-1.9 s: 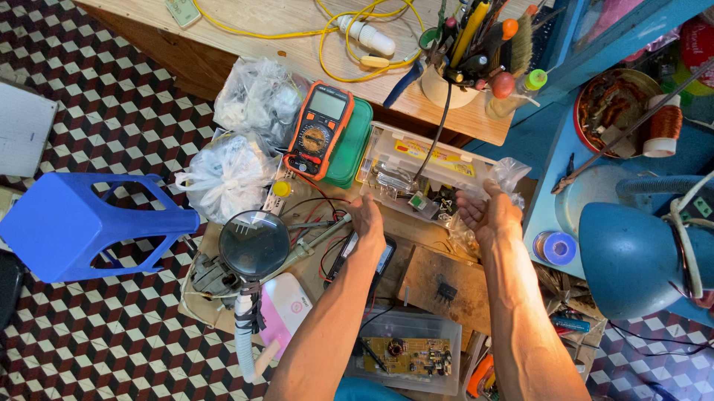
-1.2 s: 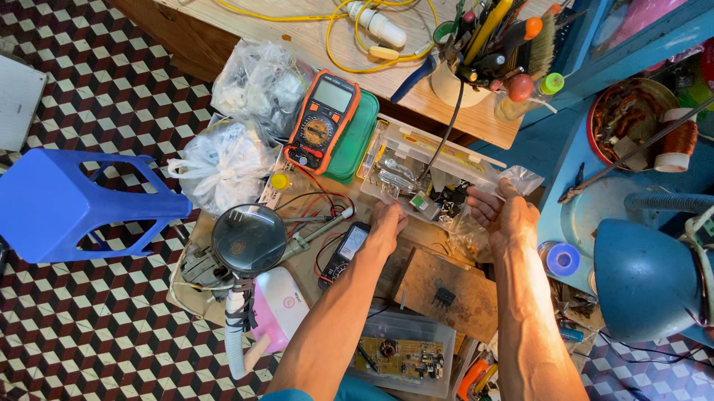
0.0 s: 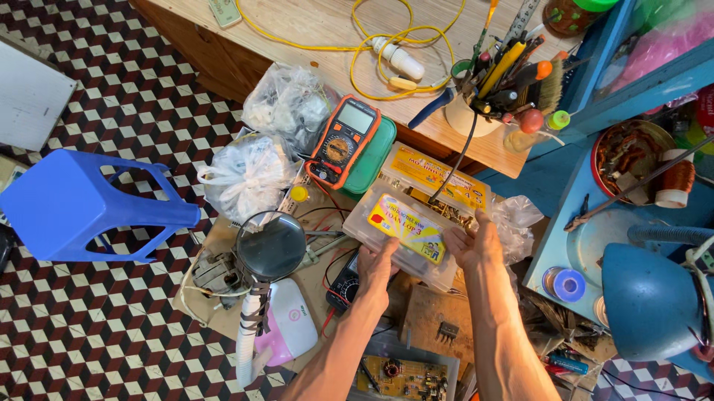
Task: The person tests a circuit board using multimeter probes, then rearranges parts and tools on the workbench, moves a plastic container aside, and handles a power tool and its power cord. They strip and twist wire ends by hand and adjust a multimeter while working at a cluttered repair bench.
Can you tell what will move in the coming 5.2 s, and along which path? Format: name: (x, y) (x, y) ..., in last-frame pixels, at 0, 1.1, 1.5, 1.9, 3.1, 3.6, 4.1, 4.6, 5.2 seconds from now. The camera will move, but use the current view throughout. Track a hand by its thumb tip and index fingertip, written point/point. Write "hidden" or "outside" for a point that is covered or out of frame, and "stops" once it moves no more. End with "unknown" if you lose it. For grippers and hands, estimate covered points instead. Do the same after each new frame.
clear parts case with yellow label: (404, 234) (374, 258) (365, 254) (364, 251) (419, 221) (418, 199) stops
plastic case with orange label: (437, 182) (427, 196) (434, 184) (434, 179) hidden hidden hidden hidden hidden
black analog multimeter: (347, 284) (347, 284) (347, 284) (347, 284) (347, 284) (347, 284) (366, 298) (368, 288) (368, 288)
left hand: (396, 240)/(385, 237) (355, 268)/(349, 272) (344, 265)/(344, 269) (342, 259)/(345, 263) (403, 223)/(403, 222) (390, 202)/(387, 201) (354, 258)/(364, 272) (329, 337)/(324, 313) (349, 341)/(332, 312)
right hand: (479, 208)/(465, 225) (457, 219)/(448, 228) (458, 206)/(444, 216) (457, 194)/(444, 203) (510, 347)/(523, 335) (472, 390)/(475, 377) outside (450, 383)/(451, 372) (438, 379)/(451, 352)

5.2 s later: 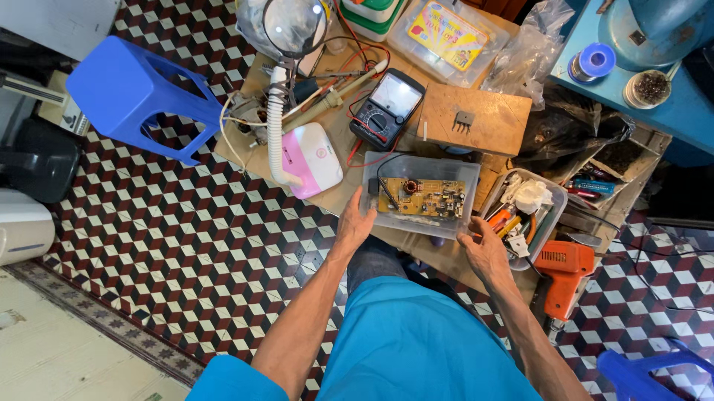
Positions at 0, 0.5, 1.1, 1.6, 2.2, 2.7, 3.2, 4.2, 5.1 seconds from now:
circuit board: (421, 197) (424, 198) (430, 199) (390, 127) (372, 76) (441, 64) (445, 63) (446, 34) (446, 34)
clear plastic tub: (419, 195) (417, 195) (417, 195) (417, 195) (417, 195) (417, 195) (417, 195) (417, 195) (408, 220)
black analog multimeter: (387, 109) (387, 109) (387, 109) (387, 109) (387, 109) (387, 109) (387, 109) (392, 105) (374, 97)
black four-pin rectifier chip: (463, 119) (463, 119) (463, 119) (463, 119) (471, 138) (471, 148) (466, 147) hidden hidden
left hand: (375, 208)/(359, 185) (408, 224)/(405, 187) (409, 217)/(423, 179) (395, 166)/(370, 118) (379, 95)/(377, 82) (428, 103)/(430, 54) (422, 88)/(444, 56) (397, 169)/(371, 114) (359, 154)/(344, 125)
right hand: (460, 235)/(474, 217) (473, 256)/(475, 245) (475, 262)/(478, 253) (483, 197)/(484, 188) (460, 155)/(483, 148) (456, 162)/(461, 155) (448, 169)/(454, 162) (540, 138)/(552, 126) (414, 243)/(414, 241)

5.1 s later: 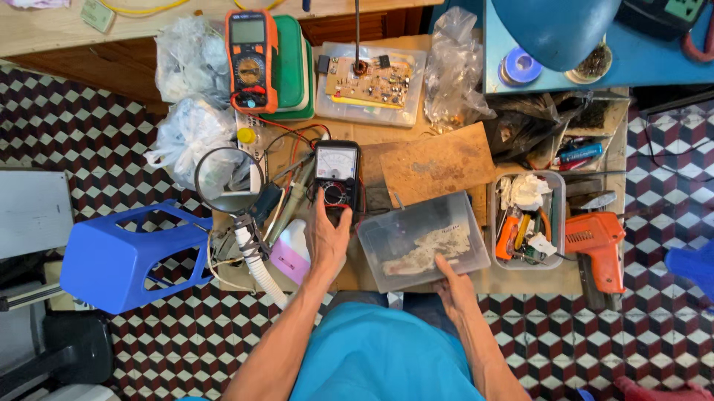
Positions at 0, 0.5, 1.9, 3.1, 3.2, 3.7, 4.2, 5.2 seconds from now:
circuit board: (367, 80) (367, 80) (396, 95) (294, 141) (302, 143) (326, 153) (380, 86) (377, 67)
clear plastic tub: (423, 241) (483, 267) (481, 226) (406, 87) (401, 84) (387, 86) (378, 84) (370, 76)
left hand: (348, 214)/(320, 193) (360, 191)/(348, 176) (390, 128)/(390, 79) (286, 149)/(323, 139) (294, 154)/(331, 144) (322, 160)/(351, 160) (391, 118)/(362, 87) (447, 117)/(444, 109)
right hand: (440, 260)/(438, 254) (478, 264)/(484, 256) (478, 197)/(481, 190) (421, 105)/(436, 104) (412, 100)/(424, 100) (405, 94)/(395, 99) (411, 118)/(400, 114) (490, 259)/(493, 249)

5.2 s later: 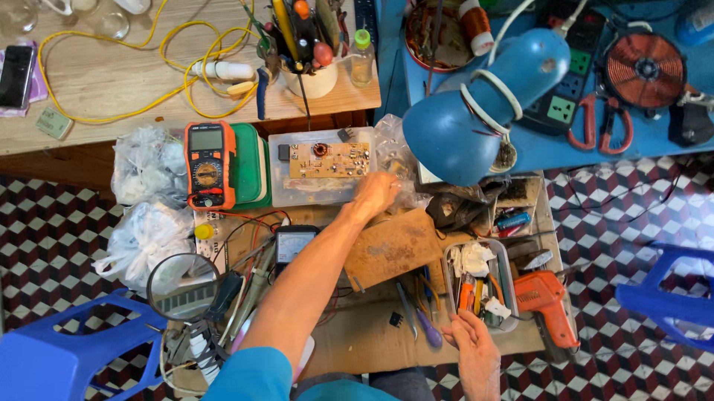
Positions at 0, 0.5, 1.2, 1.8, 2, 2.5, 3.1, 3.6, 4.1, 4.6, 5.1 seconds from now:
wooden block: (392, 248) (397, 247) (327, 336) (370, 348) (393, 290) (396, 258) (387, 259) stops
black four-pin rectifier chip: (396, 320) (396, 320) (396, 320) (396, 320) (396, 320) (396, 320) (402, 321) (394, 314) (424, 296) hidden hidden
round tin can of small parts: hidden hidden (393, 232) (384, 244) stops
purple screwdriver and tweezers: (422, 317) (422, 317) (422, 317) (422, 317) (422, 317) (408, 303) (433, 308) (487, 297) (473, 269) (471, 282) (472, 282)
left hand: (400, 189)/(396, 183) (392, 277)/(385, 206) (342, 368)/(296, 307) (363, 376)/(359, 306) (380, 316)/(381, 252) (373, 293)/(387, 226) (400, 337)/(398, 315) (408, 311)/(403, 308) (417, 306)/(409, 289) (419, 151)/(416, 145) (430, 174)/(417, 151)
right hand: (458, 322)/(459, 311) (457, 344)/(460, 331) (408, 238)/(417, 224) (465, 287)/(469, 275) (477, 343)/(481, 332) (398, 318)/(432, 297) (424, 320)/(429, 328) (499, 325)/(490, 322) (464, 280)/(456, 272) (484, 300)/(479, 294) (471, 274)/(475, 261)

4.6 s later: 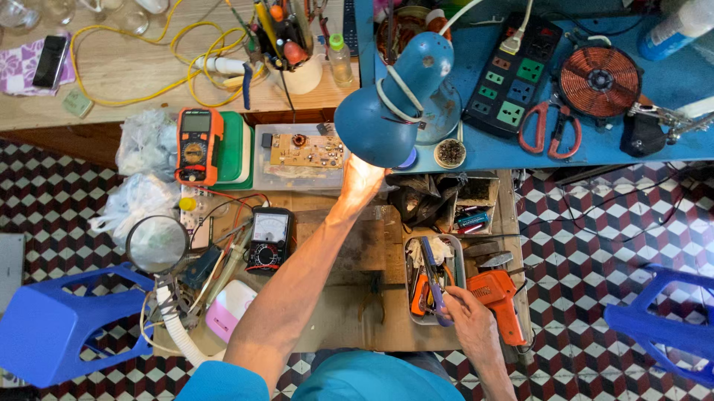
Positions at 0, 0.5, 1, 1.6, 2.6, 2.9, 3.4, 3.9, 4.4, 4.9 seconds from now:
magnifier lamp with pink base: (168, 303) (168, 303) (168, 303) (168, 303) (168, 303) (168, 303) (168, 303) (174, 305) (238, 259) (369, 311)
pliers with yellow-orange handles: (374, 299) (374, 299) (374, 299) (374, 299) (374, 299) (374, 299) (395, 316) (433, 280) stops
small tin of metal wool: (450, 153) (450, 153) (452, 151) (483, 115) stops
left hand: (393, 149)/(392, 144) (400, 170)/(389, 148) (412, 161)/(396, 152) (418, 167)/(403, 128) (383, 326)/(373, 313) (389, 304)/(375, 286) (400, 311)/(400, 311) (243, 309)/(200, 315) (261, 260)/(275, 263) (416, 340)/(427, 321)
right hand: (448, 297)/(447, 292) (437, 270)/(443, 259) (432, 170)/(457, 151) (468, 148)/(506, 116) (395, 291)/(403, 289) (440, 315)/(434, 307) (438, 294)/(438, 291) (478, 244)/(485, 234) (327, 302)/(323, 275) (448, 343)/(463, 316)

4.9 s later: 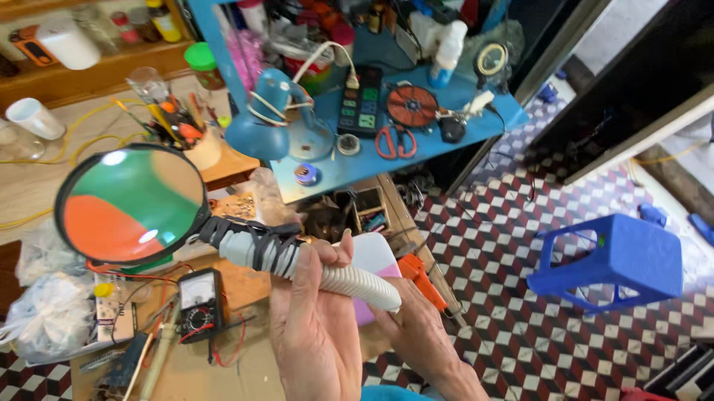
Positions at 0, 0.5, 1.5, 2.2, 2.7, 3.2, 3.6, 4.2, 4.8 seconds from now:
magnifier lamp with pink base: (262, 251) (474, 211) outside outside outside hidden hidden hidden hidden
left hand: (303, 260)/(311, 251) (508, 197)/(475, 174) (451, 81)/(412, 73) outside (360, 170)/(333, 167) (420, 198)/(396, 194) (392, 391)/(406, 357) (327, 367)/(335, 364) outside
right hand: (372, 309)/(376, 283) (506, 251)/(515, 230) outside outside (453, 59)/(403, 32) (371, 217)/(356, 225) (390, 305)/(391, 313) (343, 322)/(345, 319) (360, 282)/(366, 280)

